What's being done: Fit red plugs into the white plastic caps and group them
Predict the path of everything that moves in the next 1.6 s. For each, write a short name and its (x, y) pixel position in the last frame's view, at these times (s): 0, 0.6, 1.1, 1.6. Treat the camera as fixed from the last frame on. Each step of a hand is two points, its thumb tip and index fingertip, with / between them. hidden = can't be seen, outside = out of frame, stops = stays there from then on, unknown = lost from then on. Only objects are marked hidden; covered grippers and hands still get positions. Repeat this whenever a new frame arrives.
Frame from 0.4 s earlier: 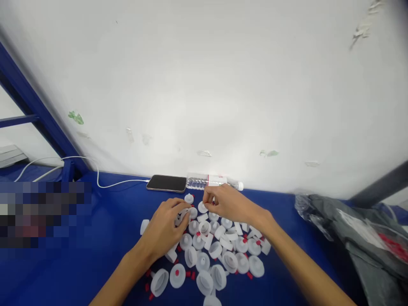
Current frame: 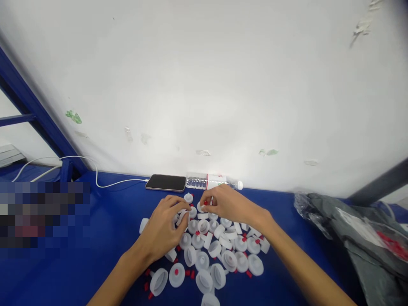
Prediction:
left hand: (188, 212)/(193, 212) (193, 233)/(200, 236) (195, 230)/(200, 233) (197, 226)/(202, 226)
right hand: (203, 206)/(200, 209) (206, 199)/(203, 204) (228, 197)/(228, 203) (253, 240)/(250, 244)

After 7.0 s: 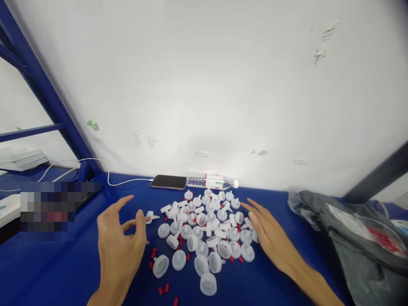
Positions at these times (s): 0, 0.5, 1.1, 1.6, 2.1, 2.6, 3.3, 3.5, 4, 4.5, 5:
left hand: (144, 210)/(135, 197) (147, 163)/(144, 162) (149, 185)/(142, 192) (150, 187)/(143, 200) (156, 194)/(158, 188) (160, 194)/(158, 193) (167, 198)/(164, 195) (169, 200)/(167, 196) (172, 203)/(169, 199) (169, 200)/(166, 195) (169, 202)/(165, 197)
right hand: (251, 216)/(243, 205) (259, 212)/(248, 201) (257, 214)/(248, 206) (253, 220)/(244, 213) (254, 218)/(244, 212) (255, 215)/(243, 212) (252, 222)/(239, 215) (254, 220)/(241, 212) (243, 229)/(232, 220) (242, 227)/(233, 220) (241, 227)/(238, 223)

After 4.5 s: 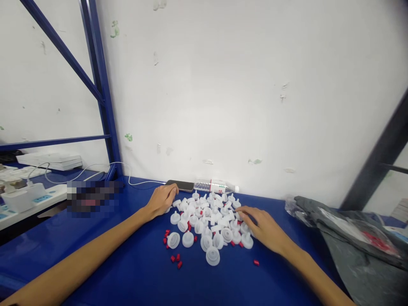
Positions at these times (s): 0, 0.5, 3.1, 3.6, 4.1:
white plastic cap: hidden hidden (138, 260) (133, 255) (133, 252)
white plastic cap: (213, 256) (213, 256) (213, 256) (219, 264) (208, 271)
small red plug: hidden hidden (139, 247) (135, 245) (131, 243)
left hand: (181, 194)/(179, 192) (183, 190)/(180, 188) (141, 257)/(138, 252) (142, 257)/(142, 242) (170, 261)/(174, 264)

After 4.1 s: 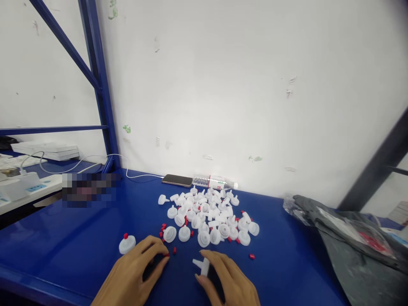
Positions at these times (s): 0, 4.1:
white plastic cap: (203, 266) (128, 235)
small red plug: (167, 253) (126, 228)
left hand: (165, 255)/(169, 258) (163, 259)/(168, 246)
right hand: (203, 274)/(200, 253) (202, 268)/(195, 242)

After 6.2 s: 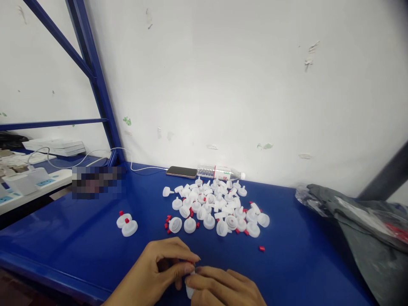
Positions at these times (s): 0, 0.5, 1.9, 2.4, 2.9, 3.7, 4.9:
white plastic cap: (191, 284) (159, 249) (145, 231) stops
white plastic cap: (222, 228) (222, 228) (207, 266) (202, 271) (198, 276) (153, 232) (153, 232)
white plastic cap: (231, 223) (231, 223) (231, 223) (231, 223) (231, 223) (231, 223) (213, 243)
small red plug: (192, 265) (158, 241) (143, 224) stops
small red plug: hidden hidden (187, 246) (194, 262) (195, 261) hidden (151, 224)
left hand: (198, 265)/(200, 268) (162, 240)/(167, 235) (184, 249)/(187, 247) (194, 261)/(198, 267) (191, 261)/(192, 264) (159, 225)/(165, 215) (194, 233)/(199, 229)

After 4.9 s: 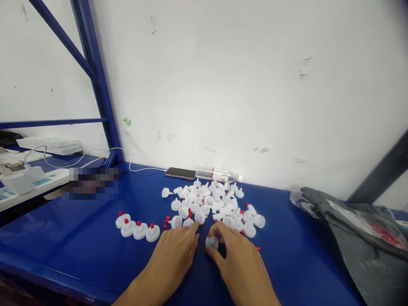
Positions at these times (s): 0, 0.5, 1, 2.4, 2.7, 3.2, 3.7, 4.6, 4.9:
white plastic cap: (212, 243) (216, 251) (216, 253) hidden (113, 230) stops
white plastic cap: (200, 218) (200, 218) (200, 218) (200, 218) (200, 218) (207, 228) (217, 234) (216, 227) (212, 229)
small red plug: hidden (205, 235) (217, 245) hidden (110, 222) stops
small red plug: hidden hidden (169, 218) (169, 218) (169, 218) hidden hidden (195, 219) (194, 219)
left hand: (193, 234)/(198, 229) (199, 237)/(204, 239) (211, 247)/(223, 248) (150, 222)/(153, 215) (169, 219)/(173, 215) (164, 225)/(172, 223) unknown
right hand: (216, 247)/(209, 242) (220, 259)/(211, 224) (217, 260)/(214, 211) (248, 239)/(242, 228) (206, 239)/(198, 217) (208, 240)/(202, 230) (217, 238)/(205, 235) (209, 243)/(205, 229) (206, 242)/(204, 224)

